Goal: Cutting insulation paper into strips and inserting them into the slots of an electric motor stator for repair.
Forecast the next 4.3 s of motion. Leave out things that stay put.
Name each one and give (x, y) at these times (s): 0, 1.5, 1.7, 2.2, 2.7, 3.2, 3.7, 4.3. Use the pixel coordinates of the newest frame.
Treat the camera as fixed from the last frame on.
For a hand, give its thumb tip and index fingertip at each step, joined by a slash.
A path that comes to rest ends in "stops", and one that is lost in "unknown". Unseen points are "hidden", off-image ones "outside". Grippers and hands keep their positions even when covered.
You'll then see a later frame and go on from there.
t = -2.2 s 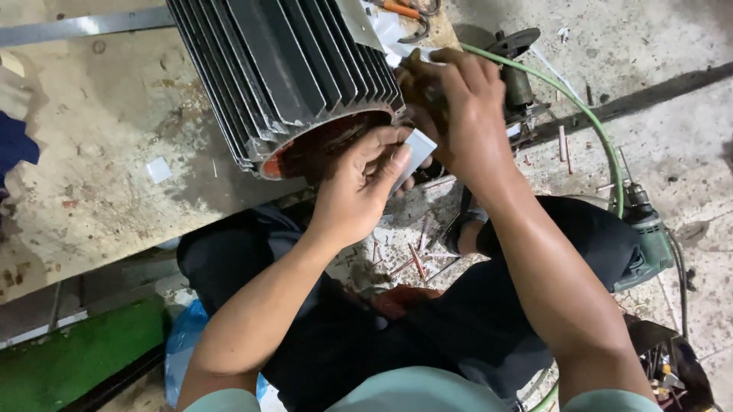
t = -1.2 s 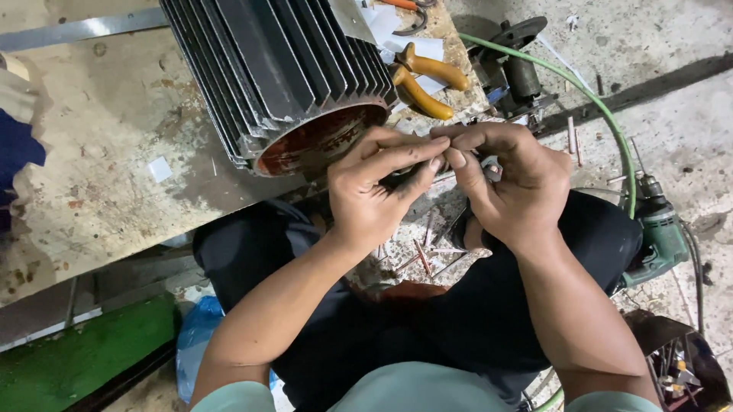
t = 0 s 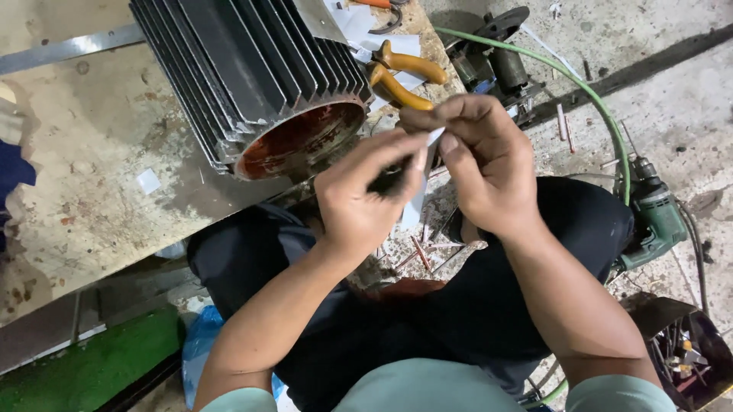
white insulation paper strip: (421, 177) (428, 166) (428, 180) (426, 205) (417, 160) (410, 173) (351, 150) (317, 136)
finned electric motor stator: (258, 74) (258, 74) (258, 74) (258, 74) (258, 74) (258, 74) (275, 80) (299, 83)
left hand: (420, 158)/(416, 133) (423, 168)/(418, 146) (426, 165)/(423, 147) (433, 181)/(428, 165) (398, 166)/(398, 144) (402, 180)/(399, 158) (122, 29)/(190, 96) (192, 23)/(224, 60)
right hand: (440, 146)/(431, 126) (428, 153)/(437, 137) (432, 149)/(435, 133) (450, 149)/(427, 147) (406, 181)/(415, 153) (406, 195)/(415, 154) (358, 161)/(363, 151) (322, 145)/(327, 140)

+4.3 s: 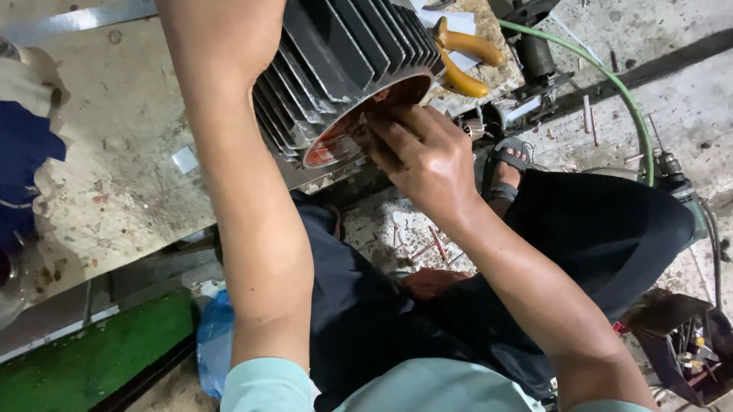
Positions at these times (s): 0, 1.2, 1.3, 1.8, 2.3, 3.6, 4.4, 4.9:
finned electric motor stator: (338, 63) (327, 71) (334, 72) (334, 72) (318, 72) (291, 82) (271, 76) (279, 68)
left hand: outside/(275, 33) (232, 76)/(249, 86) (225, 79)/(243, 89) (204, 81)/(222, 88) (209, 83)/(225, 86) (211, 100)/(221, 96) (204, 92)/(209, 84) (179, 102)/(180, 92)
right hand: (368, 131)/(374, 125) (360, 158)/(378, 131) (363, 143)/(377, 130) (358, 139)/(370, 125) (354, 153)/(370, 116) (365, 100)/(375, 91) (365, 115)/(372, 104) (367, 113)/(370, 100)

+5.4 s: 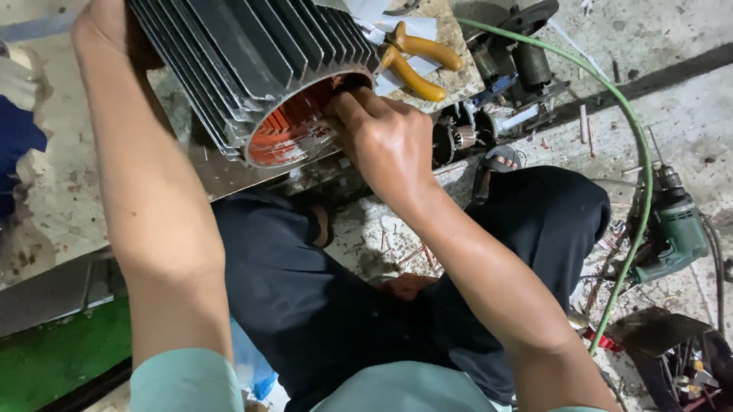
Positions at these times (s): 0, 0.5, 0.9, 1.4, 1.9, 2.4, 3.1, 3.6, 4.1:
yellow-handled needle-nose pliers: (408, 54) (408, 54) (414, 47) (418, 14) (456, 17) outside (439, 172) (538, 131) (515, 114)
white insulation paper strip: hidden hidden hidden hidden (411, 26) outside (397, 117) (427, 131) (413, 146)
finned electric motor stator: (254, 57) (249, 40) stops
right hand: (331, 116)/(339, 104) (415, 69)/(425, 36) (407, 59)/(406, 4) (417, 41)/outside (434, 45)/outside (471, 20)/outside (413, 189)/(417, 125) (462, 134)/(478, 121) (442, 127)/(446, 147)

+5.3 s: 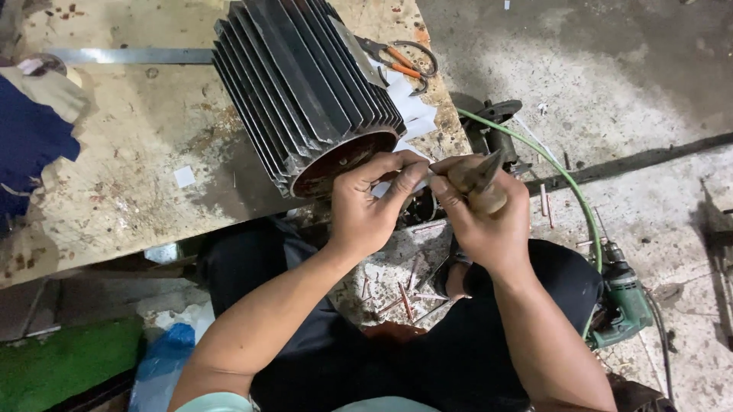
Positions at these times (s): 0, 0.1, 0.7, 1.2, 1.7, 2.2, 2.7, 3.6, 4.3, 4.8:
yellow-handled needle-nose pliers: (481, 183) (484, 182) (469, 185) (460, 194) (479, 186) (456, 207) (448, 209) (468, 198) (507, 196) (493, 211)
white insulation paper strip: (389, 187) (387, 187) (385, 188) (372, 192) (399, 188) (402, 189) (413, 190) (413, 182) (426, 204) (434, 200)
left hand: (424, 170)/(426, 162) (417, 168)/(422, 161) (426, 167)/(423, 161) (418, 169)/(420, 171) (417, 173)/(423, 166) (412, 182)/(415, 176) (412, 184)/(413, 178) (409, 176)/(404, 157) (433, 205)/(440, 195) (433, 209)/(435, 194)
right hand: (427, 176)/(446, 193) (425, 180)/(444, 191) (435, 168)/(438, 184) (421, 181)/(434, 200) (428, 186)/(444, 198) (447, 227)/(437, 204) (426, 218)/(432, 197) (422, 220)/(431, 210) (452, 200)/(443, 191) (449, 204)/(454, 204)

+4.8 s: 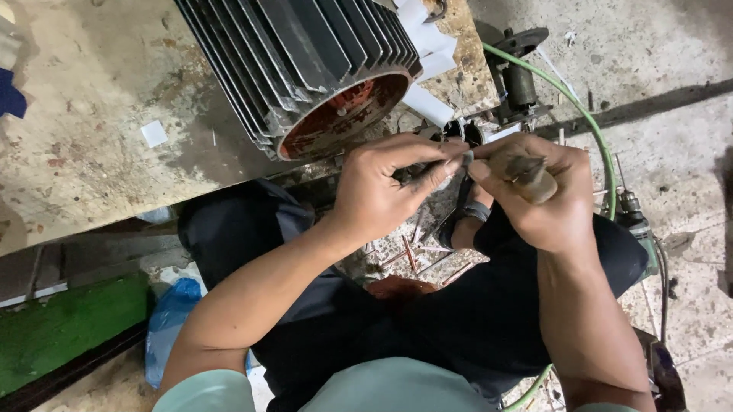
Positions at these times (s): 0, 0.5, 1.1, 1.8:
yellow-handled needle-nose pliers: (527, 175) (505, 171) (518, 159) (499, 163)
white insulation paper strip: (456, 161) (452, 159) (407, 151) (401, 152)
left hand: (455, 173)/(458, 155) (455, 161)/(459, 140) (454, 146)/(456, 131) (449, 143)/(453, 131)
right hand: (473, 166)/(480, 165) (474, 155)/(475, 151) (463, 148)/(472, 151) (453, 149)/(467, 160)

